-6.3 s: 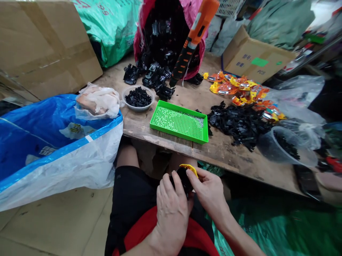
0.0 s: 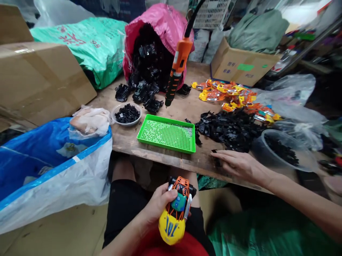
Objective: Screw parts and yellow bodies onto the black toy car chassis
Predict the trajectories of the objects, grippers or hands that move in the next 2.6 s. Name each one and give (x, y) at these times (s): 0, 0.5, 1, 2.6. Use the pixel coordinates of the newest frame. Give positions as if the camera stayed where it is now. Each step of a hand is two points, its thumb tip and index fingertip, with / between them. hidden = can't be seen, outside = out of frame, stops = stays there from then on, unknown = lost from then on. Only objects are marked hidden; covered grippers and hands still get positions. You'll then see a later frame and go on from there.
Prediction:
yellow and orange toy car with black chassis: (177, 209) (173, 212) (175, 217) (169, 221)
black plastic spoiler piece: (215, 153) (196, 170) (180, 182) hidden
left hand: (178, 191)/(184, 192) (177, 197)/(181, 192) (181, 205)/(184, 197) (168, 209)/(175, 201)
right hand: (222, 163)/(210, 157) (197, 175)/(197, 166) (184, 187)/(177, 181) unknown

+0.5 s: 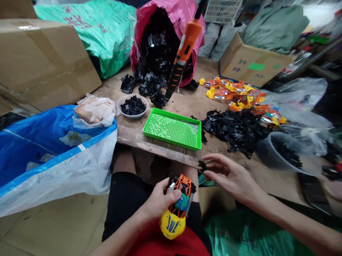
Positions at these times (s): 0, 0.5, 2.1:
yellow and orange toy car with black chassis: (178, 205) (180, 210) (174, 214)
black plastic spoiler piece: (203, 166) (185, 176) hidden
left hand: (183, 191)/(185, 187) (187, 198)/(188, 192) (174, 201)/(179, 195)
right hand: (203, 171)/(203, 162) (190, 181)/(182, 176) unknown

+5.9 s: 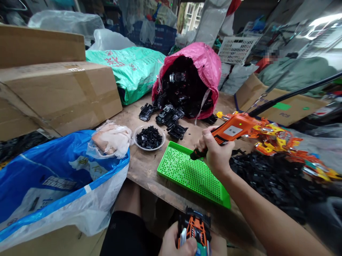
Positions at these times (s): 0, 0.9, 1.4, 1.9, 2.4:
yellow and orange toy car with black chassis: (196, 237) outside outside outside outside
orange and black electric screwdriver: (224, 134) (293, 234) (270, 226) (253, 214) (263, 204)
left hand: (194, 238)/(198, 231) (205, 244)/(202, 240) (204, 244)/(199, 240) (203, 246)/(196, 240) (206, 245)/(200, 240)
right hand: (204, 129)/(207, 133) (234, 205)/(242, 215) (221, 205)/(228, 210) (212, 198)/(222, 200) (216, 191)/(222, 192)

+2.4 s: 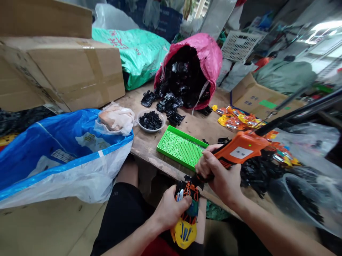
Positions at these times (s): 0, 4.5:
yellow and orange toy car with black chassis: (186, 212) (189, 196)
orange and black electric screwdriver: (232, 153) (225, 117)
left hand: (192, 197)/(188, 196) (189, 190)/(188, 190)
right hand: (204, 150)/(208, 153) (206, 112)/(209, 116)

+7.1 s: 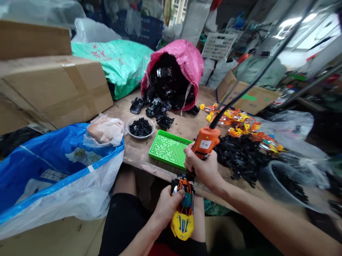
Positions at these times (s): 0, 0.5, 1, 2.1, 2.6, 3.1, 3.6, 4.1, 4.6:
yellow and orange toy car with black chassis: (183, 208) (184, 222) (179, 234) (177, 238) (172, 222) (188, 247) (188, 231) (185, 232) (183, 240)
orange and black electric screwdriver: (202, 149) (247, 143) (235, 133) (196, 90) stops
black plastic spoiler piece: (183, 178) (186, 187) (183, 190) (182, 198) (178, 195) (195, 199) (190, 199) stops
left hand: (185, 190)/(184, 192) (185, 202)/(186, 203) (174, 208)/(191, 219) (184, 221)/(190, 218) unknown
right hand: (186, 148)/(190, 151) (221, 141)/(222, 140) (221, 152)/(234, 129) (183, 224)/(182, 212) (180, 219)/(177, 206) (198, 218)/(190, 211) (193, 218)/(190, 211) (191, 215)/(185, 207) (191, 215)/(182, 197)

